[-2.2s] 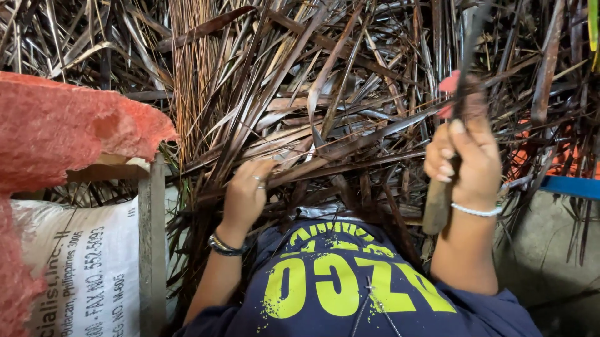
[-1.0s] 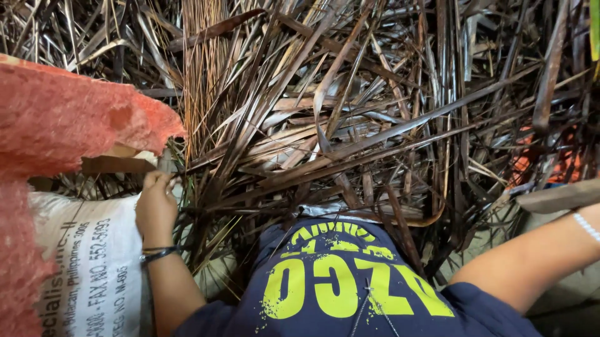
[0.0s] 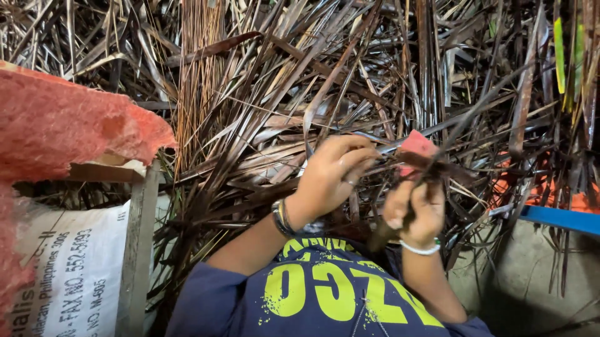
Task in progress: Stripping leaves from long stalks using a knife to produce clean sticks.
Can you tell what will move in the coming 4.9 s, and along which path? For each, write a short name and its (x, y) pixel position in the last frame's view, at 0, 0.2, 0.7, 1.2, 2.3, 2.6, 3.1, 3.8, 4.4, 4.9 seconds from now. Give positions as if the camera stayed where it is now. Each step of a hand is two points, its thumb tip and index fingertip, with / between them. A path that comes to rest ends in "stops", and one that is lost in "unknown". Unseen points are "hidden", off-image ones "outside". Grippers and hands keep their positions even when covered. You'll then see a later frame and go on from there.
curved knife with wooden handle: (431, 164) (446, 174) (396, 160) (445, 128) (390, 156) (401, 153) (384, 165) (396, 150) (355, 170) (355, 174)
thin palm leaf stalk: (459, 136) (461, 150) (462, 151) (438, 132) (411, 134) (409, 133) (406, 144) (396, 145) (209, 108) (202, 61)
left hand: (376, 161)/(379, 153) (358, 148)/(367, 117) (354, 164)/(364, 168) (335, 181)/(340, 192) (321, 188)/(323, 203) (317, 194)/(316, 208) (304, 201)/(304, 211) (294, 197)/(300, 207) (211, 129)/(201, 116) (140, 75)/(103, 17)
right hand: (424, 187)/(420, 165) (442, 186)/(443, 170) (397, 189)/(391, 169) (438, 155)/(440, 129) (384, 167)/(378, 170) (390, 169)/(391, 172) (400, 162)/(396, 145) (401, 172)/(381, 157) (361, 179)/(359, 160) (357, 177)/(351, 157)

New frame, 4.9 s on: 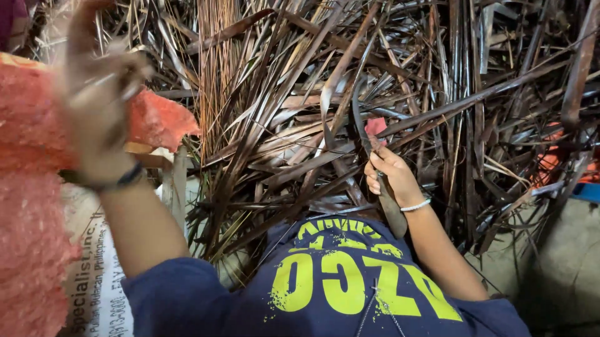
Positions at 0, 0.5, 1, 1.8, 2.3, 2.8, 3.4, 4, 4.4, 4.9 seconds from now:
curved knife with wooden handle: (369, 154) (371, 151) (421, 133) (587, 174) (532, 236) (517, 262) (517, 252) (484, 223) (463, 204) (449, 204)
thin palm leaf stalk: (211, 43) (211, 18) hidden hidden hidden hidden hidden hidden hidden hidden
long dark brown palm leaf stalk: hidden hidden hidden hidden hidden hidden (436, 147) (436, 147) (430, 140) (405, 199)
bunch of loose dry leaf strips: (394, 129) (394, 129) (394, 129) (394, 129) (397, 107) (369, 122) (365, 127) (326, 117) (275, 119) (265, 98)
left hand: (144, 62)/(100, 6) (213, 52)/(206, 46) (376, 108)/(396, 104) (436, 200)/(471, 184) (411, 149)/(410, 139) (425, 167)/(448, 169) (417, 180)/(396, 172) (330, 152)/(341, 136) (263, 154)/(272, 135) (379, 277)/(387, 229)
right hand: (371, 157)/(366, 136) (372, 155)/(366, 137) (421, 149)/(415, 147) (583, 182)/outside (531, 238)/(545, 224) (517, 265)/(518, 268) (512, 256)/(521, 249) (417, 206)/(442, 183) (440, 218)/(478, 191) (402, 214)/(450, 185)

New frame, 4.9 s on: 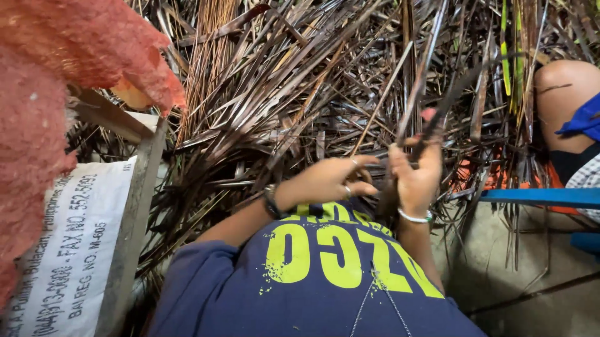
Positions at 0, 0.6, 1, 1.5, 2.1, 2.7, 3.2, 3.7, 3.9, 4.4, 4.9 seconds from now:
curved knife with wooden handle: (427, 133) (371, 137) (338, 143) (343, 141) (331, 56) (327, 80) (335, 79) (331, 82) (333, 90) (334, 91) (329, 95)
long dark brown palm leaf stalk: (420, 75) (383, 58) (394, 39) outside outside outside outside outside outside (394, 2) outside
left hand: (377, 191)/(379, 161) (325, 137)/(327, 129) (326, 136)/(330, 134) (321, 113)/(328, 108) (320, 59)/(323, 56) (315, 76)/(319, 78) (318, 80)/(316, 90) (326, 81)/(332, 89) (324, 86)/(332, 85) (312, 88)/(323, 79) (312, 84)/(317, 77)
right hand: (391, 148)/(427, 117) (376, 147)/(371, 129) (351, 153)/(348, 131) (350, 154)/(343, 129) (336, 61)/(327, 45) (328, 81)/(319, 61) (340, 91)/(332, 68) (338, 96)/(327, 80) (342, 104)/(331, 81) (344, 103)/(336, 80) (334, 99)/(330, 83)

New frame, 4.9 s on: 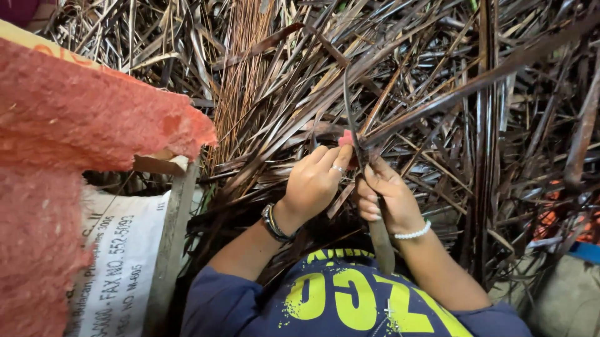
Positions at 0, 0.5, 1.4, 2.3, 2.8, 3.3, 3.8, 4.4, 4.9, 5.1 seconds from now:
curved knife with wooden handle: (363, 164) (361, 148) (485, 105) (383, 130) (488, 89) (515, 116) (486, 142) (467, 148) (415, 160) (479, 150)
long dark brown palm leaf stalk: (473, 86) (451, 94) (420, 150) (429, 80) (412, 101) (387, 74) (369, 86) (364, 71) (451, 169) (443, 157)
left hand: (342, 156)/(348, 147) (330, 170)/(344, 158) (224, 212)/(226, 192) (363, 159)/(358, 154) (306, 182)/(308, 178) (304, 170)/(302, 155) (267, 179)/(269, 170) (270, 141)/(272, 127) (368, 197)/(381, 175) (308, 190)/(313, 178)
right hand: (369, 169)/(364, 150) (371, 165)/(365, 157) (476, 114)/(477, 99) (390, 141)/(387, 131) (483, 90)/(481, 68) (510, 120)/(515, 99) (482, 146)/(482, 123) (462, 158)/(471, 135) (420, 172)/(416, 149) (483, 154)/(462, 172)

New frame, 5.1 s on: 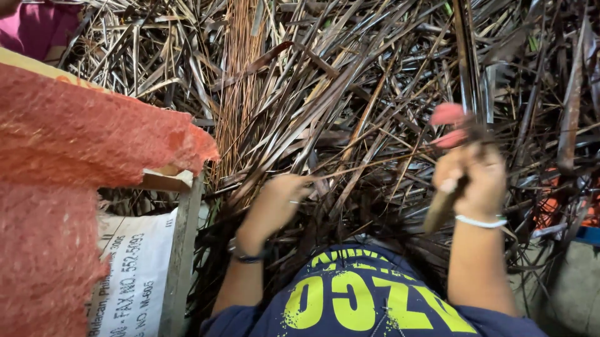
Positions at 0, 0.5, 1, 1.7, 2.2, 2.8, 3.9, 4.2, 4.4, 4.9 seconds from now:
curved knife with wooden handle: (469, 140) (397, 151) (366, 172) (368, 177) (399, 150) (358, 180) (433, 125) (504, 104) (526, 107) (346, 175)
long dark brown palm leaf stalk: (436, 150) (422, 105) (433, 135) (458, 110) (440, 107) (457, 128) (403, 138) (386, 144) (380, 144) (433, 129)
left hand: (311, 193)/(315, 182) (323, 182)/(333, 172) (355, 169)/(353, 164) (349, 179)/(355, 166) (334, 186)/(344, 177) (329, 192)/(337, 186) (249, 225)/(268, 206) (211, 230)/(225, 211) (215, 224)/(224, 209) (339, 182)/(343, 174)
right hand: (473, 144)/(455, 163) (401, 163)/(389, 148) (372, 181)/(361, 156) (374, 184)/(363, 167) (402, 157)/(390, 149) (368, 188)/(354, 164) (434, 136)/(423, 119) (494, 106)/(495, 80) (516, 104)/(505, 97) (359, 185)/(347, 165)

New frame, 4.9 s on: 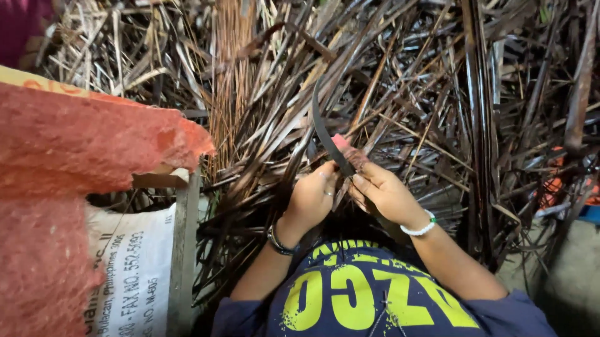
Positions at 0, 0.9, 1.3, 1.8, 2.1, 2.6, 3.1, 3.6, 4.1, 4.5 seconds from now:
curved knife with wooden handle: (345, 168) (348, 175) (392, 139) (377, 139) (388, 140) (409, 135) (420, 130) (396, 139) (547, 99) (443, 137)
long dark brown palm leaf stalk: (436, 117) (450, 105) (431, 98) (418, 113) (412, 118) (400, 133) (396, 138) (394, 141) (386, 153) (413, 141)
left hand: (338, 175)/(342, 167) (330, 183)/(335, 172) (316, 194)/(321, 183) (312, 196)/(321, 191) (305, 199)/(313, 197) (286, 211)/(297, 208) (251, 219)/(264, 217) (266, 218)/(275, 209) (206, 232)/(215, 218) (277, 196)/(283, 190)
right hand: (359, 179)/(346, 159) (352, 180)/(337, 160) (397, 147)/(386, 142) (376, 160)/(370, 154) (386, 151)/(375, 139) (411, 139)/(399, 137) (423, 134)/(413, 122) (401, 149)/(391, 140) (544, 104)/(556, 90) (423, 180)/(424, 184)

